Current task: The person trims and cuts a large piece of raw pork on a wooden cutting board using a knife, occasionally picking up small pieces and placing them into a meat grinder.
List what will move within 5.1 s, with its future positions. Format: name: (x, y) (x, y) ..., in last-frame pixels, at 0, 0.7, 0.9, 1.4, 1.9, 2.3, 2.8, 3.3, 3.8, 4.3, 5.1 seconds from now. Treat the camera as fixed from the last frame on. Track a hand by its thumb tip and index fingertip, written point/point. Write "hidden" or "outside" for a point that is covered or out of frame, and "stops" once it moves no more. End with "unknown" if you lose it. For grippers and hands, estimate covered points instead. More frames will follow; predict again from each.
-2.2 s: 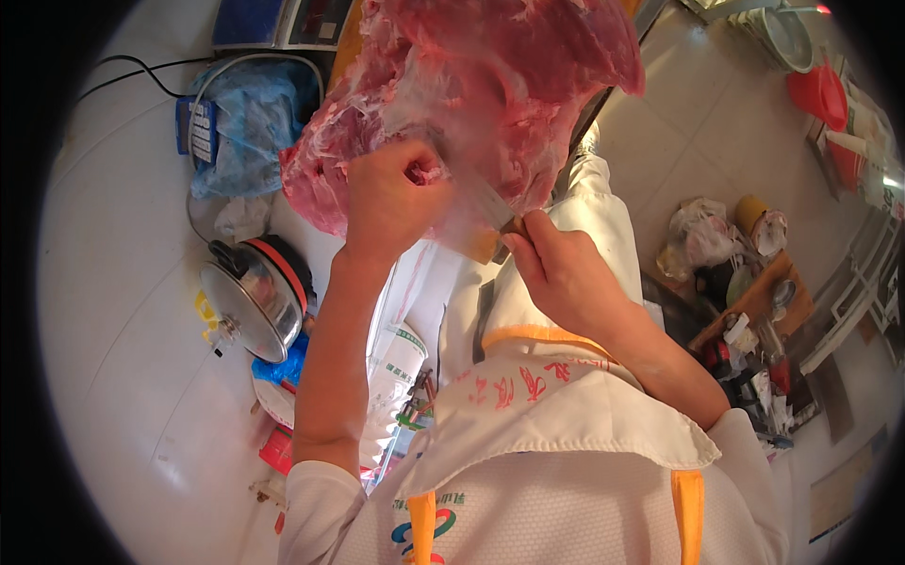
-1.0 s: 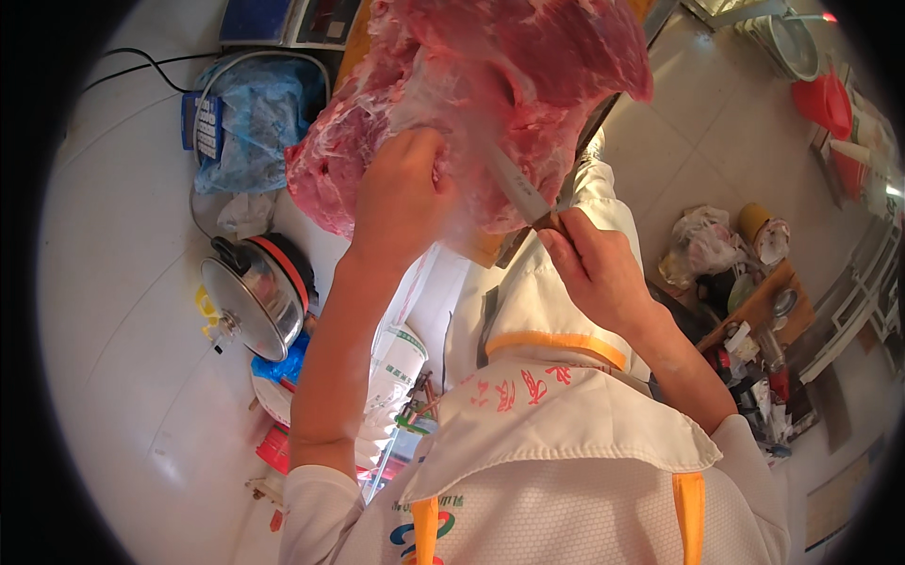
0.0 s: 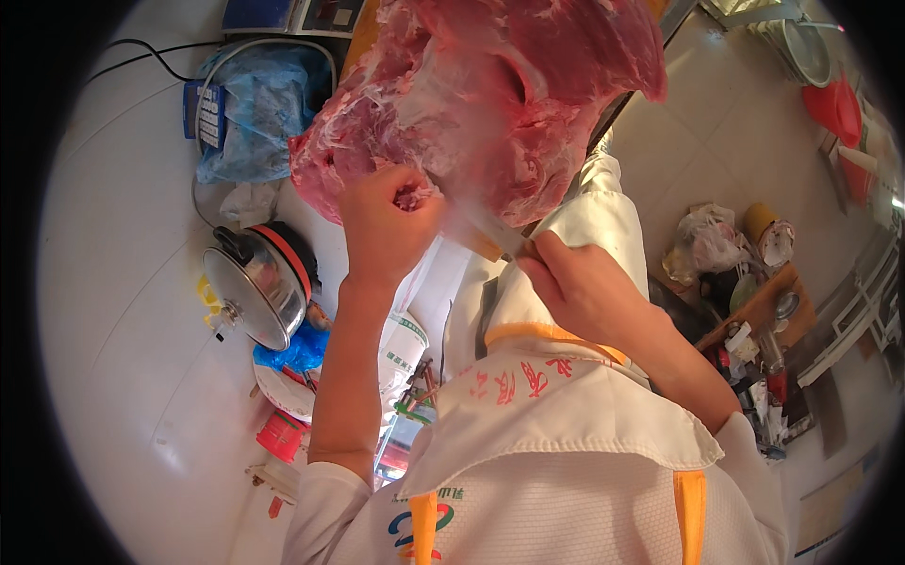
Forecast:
wooden-handled knife: (498, 232) (464, 216) (475, 251) (449, 239) (455, 291) (451, 229) (438, 226) (429, 195) (458, 206) (569, 132) (659, 56)
strip of fatty pork trimming: hidden (394, 185) (400, 190) (403, 186) (382, 222) (375, 199) (345, 178) (334, 207) (244, 257) hidden hidden
left hand: (426, 197)/(420, 190) (413, 214)/(408, 211) (421, 220)/(416, 219) (420, 224)/(419, 223) (367, 229)/(372, 224) (343, 197)/(351, 188) (294, 176)/(297, 178) (297, 221)/(303, 214) (244, 285)/(231, 260) unknown
right hand: (528, 268)/(537, 256) (489, 244)/(508, 247) (497, 279)/(529, 283) (468, 304)/(493, 298) (465, 331)/(485, 337) (450, 270)/(470, 262) (443, 265)/(461, 250) (437, 233)/(450, 225) (479, 264)/(498, 259) (595, 198)/(611, 219) (711, 120)/(707, 128)

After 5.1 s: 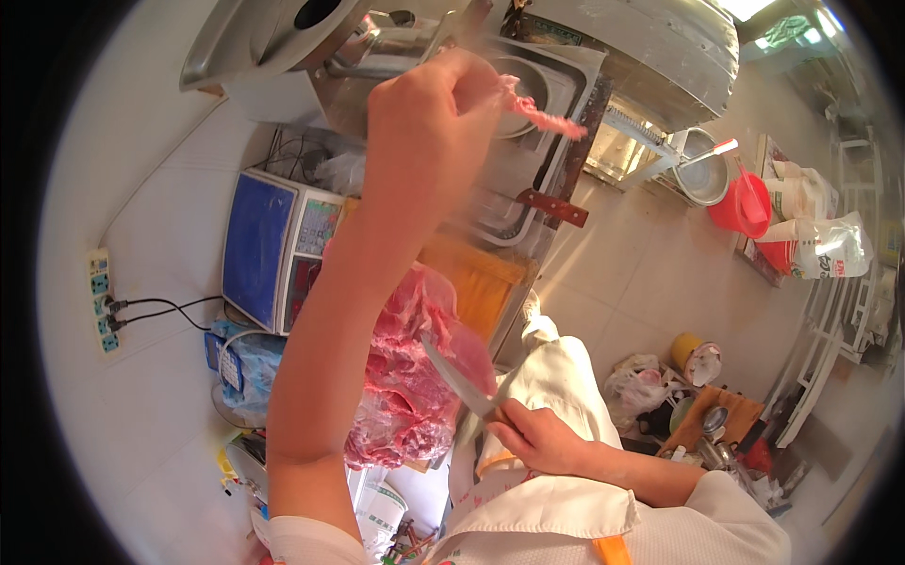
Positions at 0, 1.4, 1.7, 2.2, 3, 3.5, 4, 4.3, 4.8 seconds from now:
wooden-handled knife: (470, 391) (440, 411) (432, 420) (424, 427) (420, 435) (421, 454) (406, 465) (408, 476) (412, 449)
small pork scrap: hidden hidden hidden hidden hidden hidden (376, 453) (376, 455) (361, 473)
left hand: (503, 94)/(491, 86) (401, 446)/(387, 441) (411, 463)/(404, 461) (390, 447)/(379, 442) (388, 446)/(379, 442) (380, 453)/(373, 445) (384, 456)/(377, 453) (383, 460)/(379, 459) (353, 478)/(351, 465)
right hand: (494, 429)/(502, 423) (462, 440)/(471, 443) (453, 448)/(464, 451) (446, 452)/(457, 458) (445, 463)/(455, 464) (436, 474)/(442, 468) (426, 488)/(436, 484) (424, 496)/(434, 488) (434, 477)/(444, 477)

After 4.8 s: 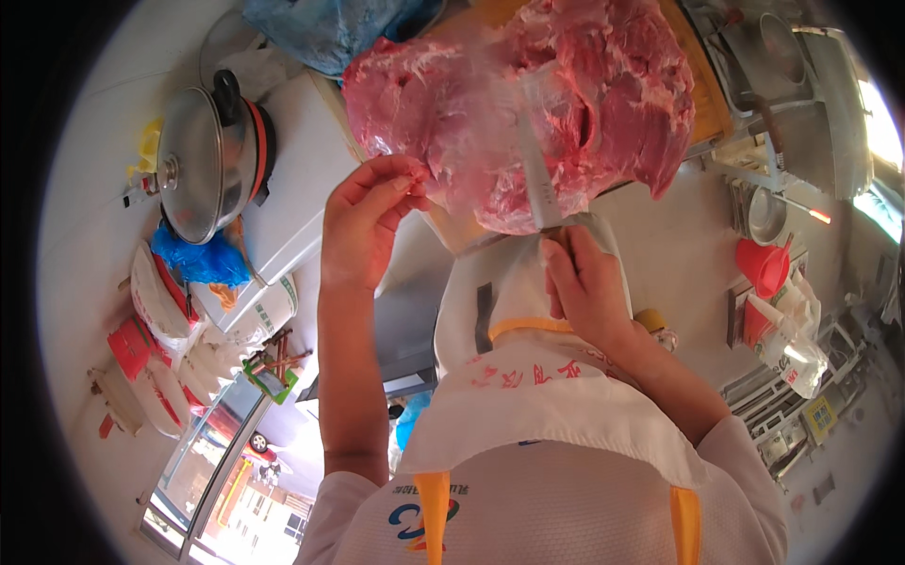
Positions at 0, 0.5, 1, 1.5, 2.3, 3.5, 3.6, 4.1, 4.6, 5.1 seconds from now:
wooden-handled knife: (540, 191) (675, 196) (789, 195) (798, 192) (800, 189) (805, 159) (798, 151) (721, 135) (682, 132) (645, 107)
small pork scrap: (419, 184) (638, 121) hidden hidden hidden hidden hidden hidden hidden hidden
left hand: (399, 184)/(409, 164) (621, 116)/(643, 101) (811, 71)/(816, 75) (748, 35)/(751, 41) (768, 39)/(774, 47) (778, 100)/(781, 97) (716, 121)/(725, 105) (501, 194)/(496, 170) (497, 163)/(479, 149) (502, 175)/(459, 171)
right hand: (547, 248)/(550, 258) (669, 254)/(668, 265) (786, 225)/(779, 232) (799, 216)/(795, 226) (802, 213)/(796, 223) (806, 192)/(797, 198) (801, 187)/(792, 192) (735, 180)/(725, 190) (697, 183)/(692, 195) (674, 154)/(672, 165)

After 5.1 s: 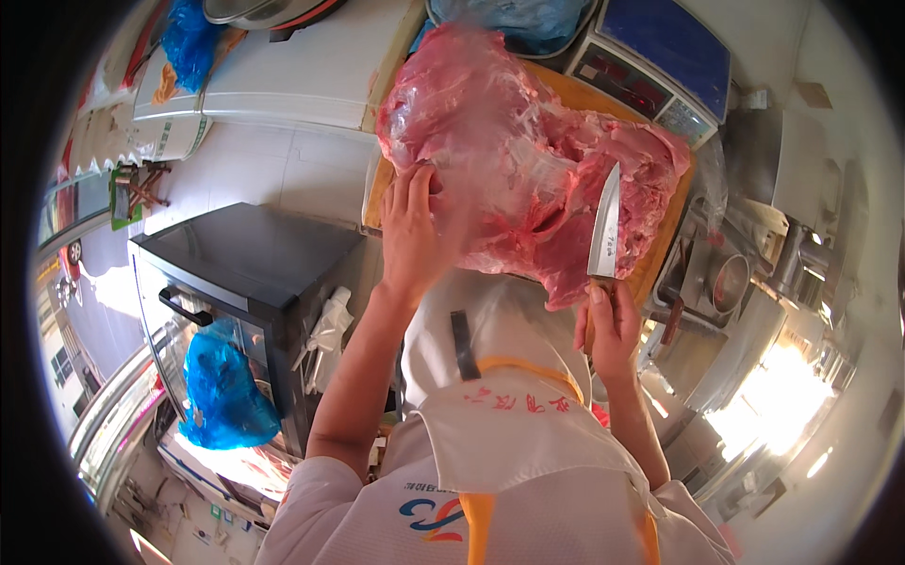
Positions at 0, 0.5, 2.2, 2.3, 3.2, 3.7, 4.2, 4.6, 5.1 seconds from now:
wooden-handled knife: (604, 247) (567, 225) (554, 173) (566, 176) (546, 183) (523, 189) (508, 194) (521, 185) (518, 183)
left hand: (462, 204)/(437, 172) (466, 219)/(459, 194) (479, 215)/(475, 195) (479, 216)/(476, 201) (497, 212)/(487, 194) (495, 222)/(491, 210) (484, 230)/(492, 217) (488, 232)/(494, 221) (473, 239)/(485, 229)
right hand: (597, 291)/(587, 297) (576, 240)/(580, 218) (586, 200)/(585, 169) (600, 206)/(598, 172) (572, 198)/(565, 171) (564, 215)/(562, 184) (543, 219)/(542, 186) (554, 215)/(556, 182) (556, 213)/(558, 187)

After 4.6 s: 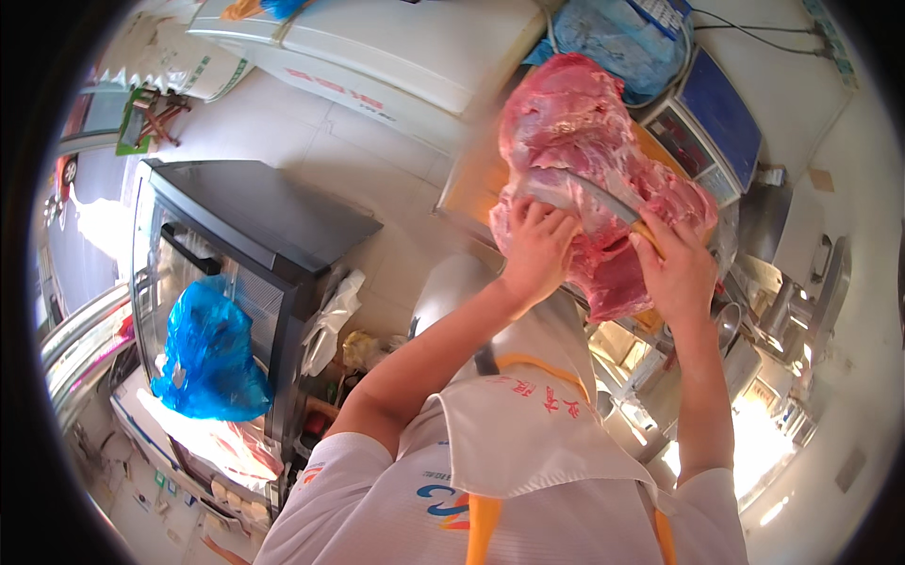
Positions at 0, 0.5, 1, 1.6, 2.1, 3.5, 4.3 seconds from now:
wooden-handled knife: (617, 206) (613, 203) (665, 233) (597, 259) (546, 224) (545, 175) (543, 176)
large piece of raw pork: (594, 186) (618, 193) (616, 199) (609, 194) (604, 201) (586, 198) (585, 196)
left hand: (569, 240)/(582, 230) (556, 242)/(572, 236) (561, 158)/(591, 159) (582, 159)/(595, 159) (588, 164)/(603, 151) (589, 148)/(589, 139) (590, 143)/(590, 133)
right hand: (639, 237)/(645, 211) (635, 236)/(640, 216) (662, 276)/(661, 265) (575, 289)/(554, 276) (507, 242)/(502, 233) (481, 195)/(518, 196) (476, 184)/(515, 194)

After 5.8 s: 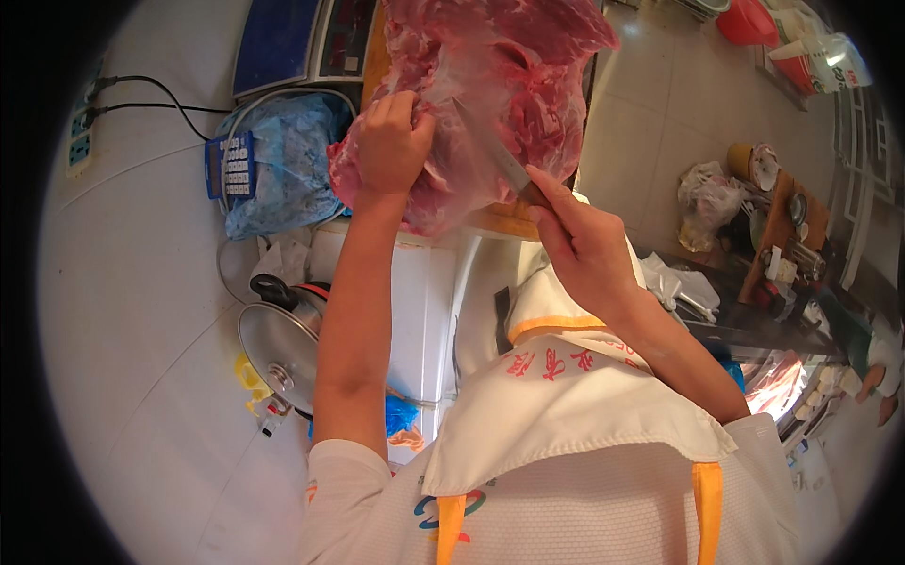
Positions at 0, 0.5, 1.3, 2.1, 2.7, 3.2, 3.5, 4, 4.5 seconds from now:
wooden-handled knife: (509, 169) (547, 144) (481, 108) (467, 82) (464, 64) (459, 74) (452, 83) (442, 56) (412, 37)
large piece of raw pork: (474, 102) (469, 100) (462, 92) (459, 97) (456, 99) (458, 98) (455, 101) (450, 99) (450, 107)
left hand: (421, 112)/(415, 99) (410, 120)/(404, 108) (417, 127)/(399, 124) (410, 126)/(394, 129) (403, 130)/(393, 134) (399, 139)/(390, 142) (397, 145)/(387, 151) (394, 145)/(386, 151) (391, 151)/(383, 153)
right hand: (542, 217)/(535, 173) (581, 185)/(570, 139) (539, 120)/(506, 95) (514, 72)/(486, 58) (515, 65)/(483, 50) (506, 61)/(475, 48) (509, 71)/(485, 61) (487, 44)/(466, 34) (456, 32)/(444, 20)

